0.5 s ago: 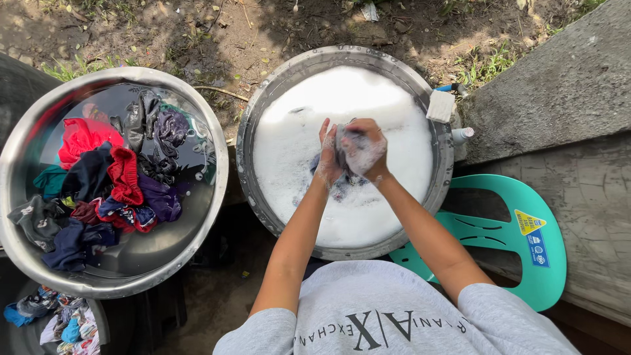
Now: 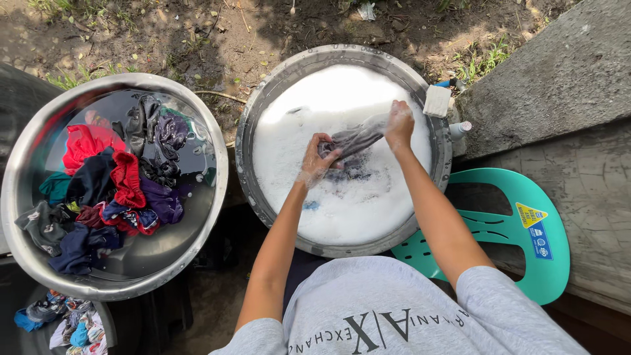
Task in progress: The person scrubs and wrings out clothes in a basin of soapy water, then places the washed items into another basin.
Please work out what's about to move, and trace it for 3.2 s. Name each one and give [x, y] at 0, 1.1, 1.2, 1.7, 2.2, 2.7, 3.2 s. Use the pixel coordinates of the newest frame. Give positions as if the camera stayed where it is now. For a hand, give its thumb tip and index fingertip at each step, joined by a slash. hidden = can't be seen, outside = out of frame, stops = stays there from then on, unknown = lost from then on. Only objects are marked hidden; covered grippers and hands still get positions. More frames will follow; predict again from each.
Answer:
grey-purple wet garment: [355, 141] [333, 156] [339, 149] [346, 134] [355, 139] [342, 156] [342, 144]
left hand: [332, 145]/[328, 140] [322, 137]/[332, 141] [326, 135]/[338, 140] [314, 112]/[323, 130] [317, 108]/[310, 121] [329, 143]/[325, 153] [340, 128]/[337, 129]
right hand: [393, 101]/[393, 106] [327, 152]/[333, 146] [318, 151]/[322, 145] [366, 123]/[373, 133] [397, 116]/[401, 118] [353, 139]/[361, 144] [346, 123]/[345, 134]

